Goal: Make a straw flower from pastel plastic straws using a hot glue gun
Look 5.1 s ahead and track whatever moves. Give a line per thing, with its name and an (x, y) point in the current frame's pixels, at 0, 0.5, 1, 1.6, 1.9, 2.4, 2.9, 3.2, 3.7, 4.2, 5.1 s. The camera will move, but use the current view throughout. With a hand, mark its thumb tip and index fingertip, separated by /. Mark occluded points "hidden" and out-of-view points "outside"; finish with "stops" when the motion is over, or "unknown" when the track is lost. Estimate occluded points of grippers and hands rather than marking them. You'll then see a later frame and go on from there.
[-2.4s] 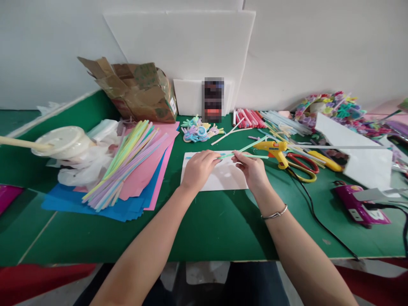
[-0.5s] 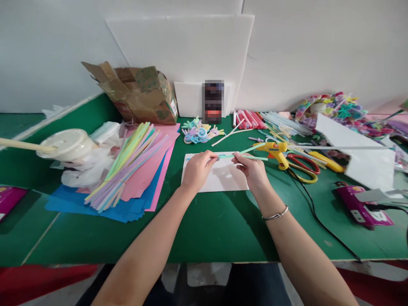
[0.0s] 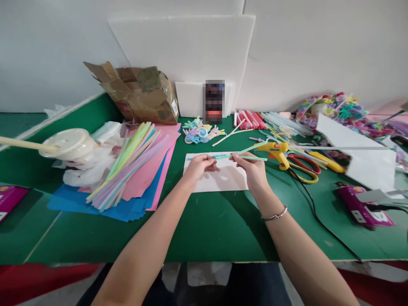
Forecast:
left hand: (216, 158)/(215, 163) (218, 160)/(219, 155) (219, 161)/(220, 159) (218, 161)/(222, 164) (215, 157)/(216, 163) (215, 158)/(214, 163) (220, 159)/(220, 159) (216, 157)/(216, 159) (214, 156)/(215, 158) (213, 156)/(213, 159) (214, 157)/(213, 164)
right hand: (232, 154)/(233, 159) (237, 151)/(238, 155) (237, 152)/(238, 156) (237, 152)/(237, 156) (236, 152)/(236, 157) (236, 153)/(234, 156) (238, 151)/(237, 155) stops

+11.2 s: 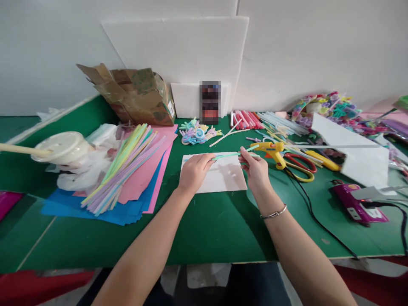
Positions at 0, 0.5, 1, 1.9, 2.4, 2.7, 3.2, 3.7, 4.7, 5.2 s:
left hand: (215, 160)/(216, 158) (210, 158)/(212, 160) (211, 158)/(207, 163) (217, 160)/(212, 166) (218, 165)/(219, 156) (217, 165)/(219, 162) (211, 159)/(213, 162) (210, 161)/(207, 163) (215, 162)/(216, 161) (214, 159)/(214, 164)

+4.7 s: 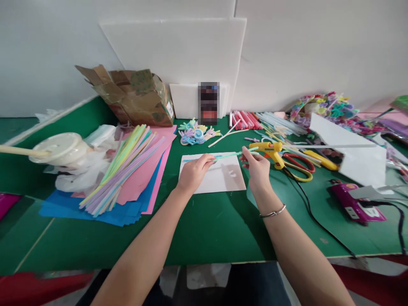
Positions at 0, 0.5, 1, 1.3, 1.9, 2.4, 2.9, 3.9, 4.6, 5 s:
right hand: (241, 147)/(243, 156) (242, 147)/(244, 157) (242, 147)/(236, 155) (245, 146)/(239, 154) (242, 147)/(241, 151) (243, 149)/(243, 147) (241, 150)/(237, 149) (243, 150)/(243, 152) stops

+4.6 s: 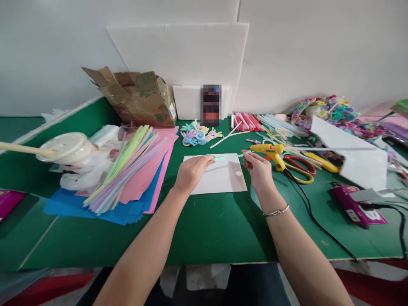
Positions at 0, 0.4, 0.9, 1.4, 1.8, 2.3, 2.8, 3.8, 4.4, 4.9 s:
left hand: (214, 163)/(214, 162) (209, 157)/(207, 162) (201, 162)/(198, 163) (206, 152)/(205, 160) (206, 156)/(206, 147) (208, 158)/(209, 154) (206, 156)/(207, 158) (203, 160)/(199, 162) (209, 157)/(211, 159) (212, 161)/(211, 164)

